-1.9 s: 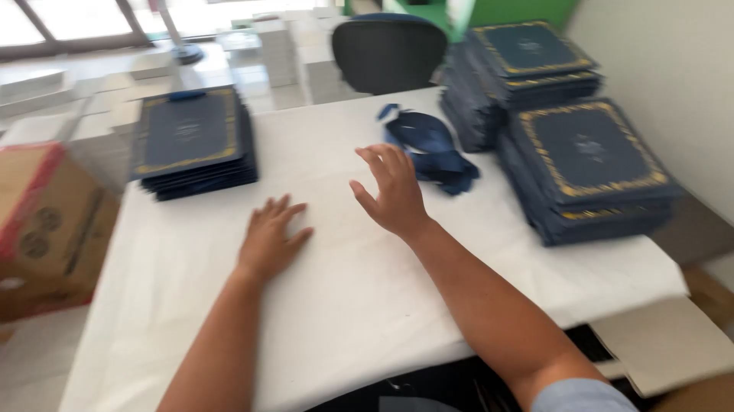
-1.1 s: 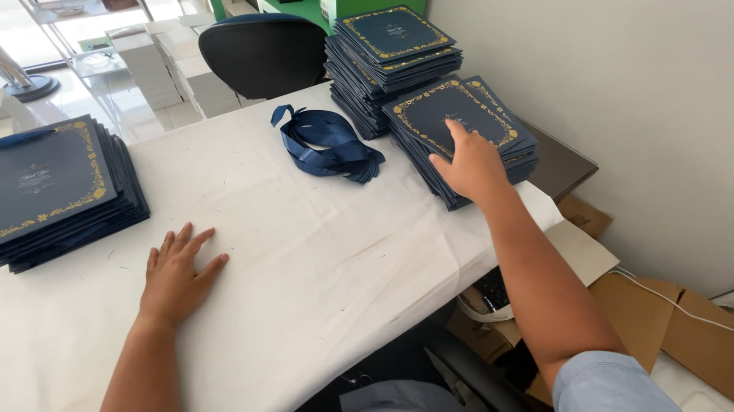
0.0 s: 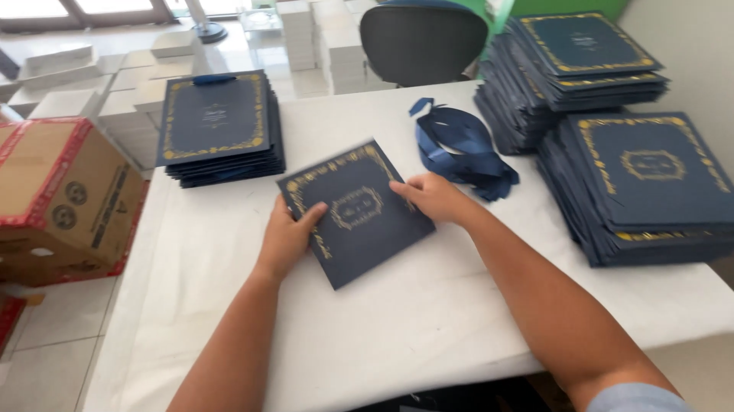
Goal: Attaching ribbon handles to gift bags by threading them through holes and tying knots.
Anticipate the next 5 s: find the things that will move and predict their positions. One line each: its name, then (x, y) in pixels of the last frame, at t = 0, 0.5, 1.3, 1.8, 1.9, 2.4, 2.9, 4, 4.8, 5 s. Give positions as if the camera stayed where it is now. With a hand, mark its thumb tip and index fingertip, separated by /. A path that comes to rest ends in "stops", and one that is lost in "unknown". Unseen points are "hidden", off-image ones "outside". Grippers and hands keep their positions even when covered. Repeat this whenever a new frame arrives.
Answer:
navy gift bag with gold border: (357, 213) (364, 222) (367, 246) stops
tied bundle of blue ribbons: (461, 149) (461, 149) (467, 144) (456, 160) (452, 161) (446, 161) (472, 146) stops
left hand: (324, 201)/(303, 191) (334, 206)/(289, 176) (372, 255)/(368, 211) (371, 258)/(367, 215) (370, 258)/(367, 214) (411, 190)/(356, 129) (419, 108)/(425, 91) (431, 136)/(436, 97) (365, 216)/(347, 189) (364, 217)/(347, 189)
right hand: (393, 183)/(410, 205) (395, 209)/(429, 220) (438, 163)/(452, 141) (456, 121)/(448, 92) (443, 135)/(437, 110) (433, 120)/(434, 111) (498, 140)/(498, 94) (480, 164)/(492, 151) (497, 144)/(502, 151) (498, 137)/(503, 144)

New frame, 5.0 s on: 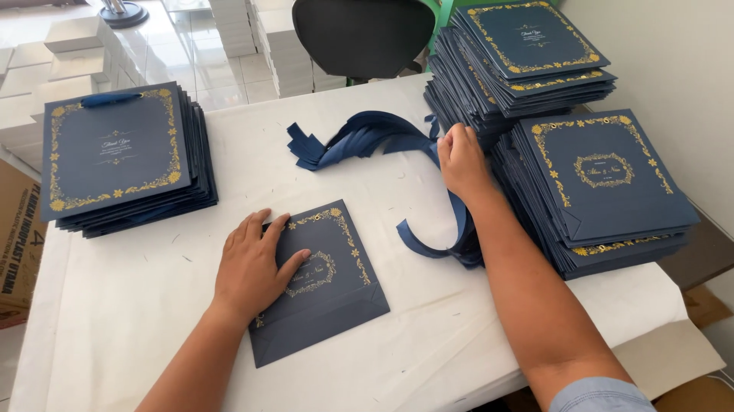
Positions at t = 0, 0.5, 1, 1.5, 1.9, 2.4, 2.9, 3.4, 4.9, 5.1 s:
single blue ribbon: (458, 209) (446, 192) (451, 205) (447, 173) (355, 230) (357, 207) (329, 224) (369, 217) (381, 224) (379, 225)
left hand: (306, 250)/(285, 217) (307, 250)/(286, 217) (306, 250)/(285, 217) (306, 249)/(285, 217) (344, 259)/(310, 191) (252, 251)/(254, 273) (292, 257)/(291, 259) (294, 260)/(294, 265) (288, 253)/(289, 248) (295, 256)/(296, 253)
right hand: (444, 140)/(450, 148) (434, 133)/(442, 138) (424, 155)/(435, 160) (444, 148)/(456, 154) (336, 248)/(346, 237) (405, 145)/(411, 170) (336, 202)/(342, 182) (324, 227)/(320, 225) (307, 251)/(306, 253) (303, 264)/(302, 255)

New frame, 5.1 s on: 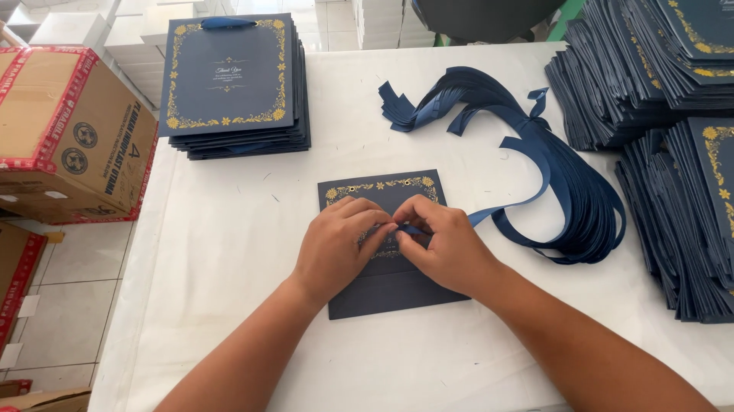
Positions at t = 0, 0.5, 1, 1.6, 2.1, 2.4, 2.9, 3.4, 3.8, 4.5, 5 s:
navy gift bag with gold border: (393, 246) (393, 246) (412, 296) stops
left hand: (390, 225)/(391, 221) (390, 213)/(389, 199) (401, 235)/(395, 203) (396, 224)/(388, 203) (389, 217)/(381, 189) (398, 223)/(395, 208) (393, 222)/(393, 217) stops
right hand: (396, 234)/(396, 225) (409, 212)/(407, 211) (407, 216)/(401, 218) (401, 220)/(397, 221) (398, 222)/(396, 223) (401, 221)/(397, 225) (402, 221)/(398, 222) (401, 220)/(401, 222) (411, 202)/(399, 216) (399, 218)/(397, 218) (397, 218)/(397, 217)

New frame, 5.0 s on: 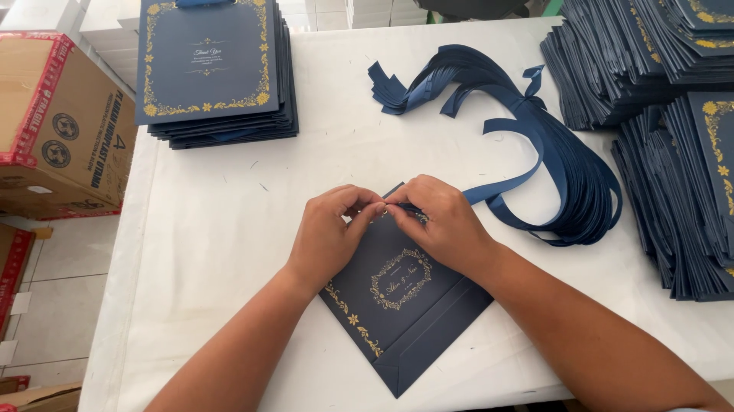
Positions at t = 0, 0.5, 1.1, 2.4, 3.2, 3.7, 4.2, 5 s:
navy gift bag with gold border: (404, 285) (403, 286) (398, 295) (406, 295) (409, 292) (394, 296) (390, 300) (396, 296)
single blue ribbon: (485, 192) (490, 189) (477, 190) (475, 190) (482, 188) (474, 190) (400, 215) (417, 230)
left hand: (380, 206)/(382, 204) (388, 230)/(372, 197) (369, 222)/(371, 220) (384, 227)/(382, 215) (365, 221)/(380, 208) (319, 195)/(337, 175) (309, 170)/(308, 146) (372, 231)/(373, 203)
right hand: (389, 204)/(389, 203) (403, 195)/(408, 197) (386, 217)/(393, 221) (387, 221)/(391, 223) (405, 192)/(388, 185) (404, 194)/(392, 192) (395, 192)/(388, 176) (438, 240)/(442, 251)

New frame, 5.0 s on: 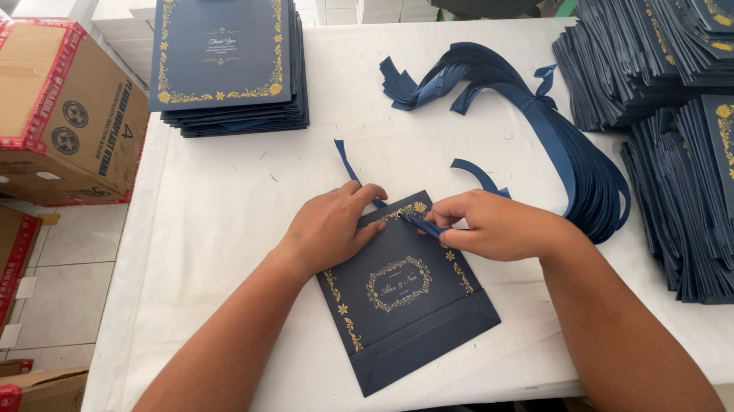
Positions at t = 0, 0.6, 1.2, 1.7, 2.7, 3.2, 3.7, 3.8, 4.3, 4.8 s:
navy gift bag with gold border: (401, 290) (389, 296) (385, 299) (462, 280) stops
single blue ribbon: (424, 225) (433, 211) (407, 166) (391, 189) (435, 194) (429, 203) stops
left hand: (380, 225)/(381, 197) (422, 240)/(408, 223) (359, 176)/(364, 141) (336, 161)/(344, 128) (381, 187)/(374, 179) (406, 201)/(401, 202) (401, 203)/(396, 170) (396, 201)/(398, 191) stops
right hand: (445, 236)/(449, 247) (417, 212)/(422, 187) (373, 249)/(380, 187) (449, 232)/(447, 176) (481, 191)/(474, 199) (415, 199)/(407, 173) (409, 193)/(405, 189) (406, 195)/(404, 194) (407, 196)/(406, 205) (407, 200)/(408, 199)

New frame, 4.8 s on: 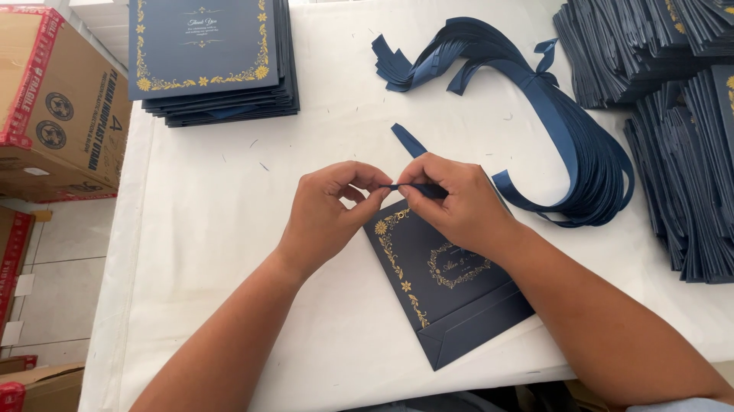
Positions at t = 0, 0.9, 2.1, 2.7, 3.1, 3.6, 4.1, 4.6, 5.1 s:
navy gift bag with gold border: (460, 268) (460, 268) (460, 268) (449, 268) (446, 264) (444, 260) (444, 251) (445, 253) (449, 258)
single blue ribbon: (422, 188) (427, 186) (423, 186) (424, 174) (416, 168) (416, 165) (418, 160) (399, 211) (417, 214)
left hand: (388, 191)/(390, 180) (383, 198)/(391, 189) (393, 186)/(396, 188) (385, 234)/(384, 219) (383, 207)/(389, 210) (382, 202)/(388, 207) (376, 219)/(385, 205) (370, 215)/(381, 201) (333, 188)/(342, 173)
right hand: (403, 187)/(404, 185) (405, 177)/(400, 181) (400, 183)/(399, 184) (403, 219)/(406, 222) (397, 214)/(402, 215) (393, 216)/(401, 217) (392, 216)/(398, 218) (393, 198)/(385, 189) (401, 187)/(392, 192)

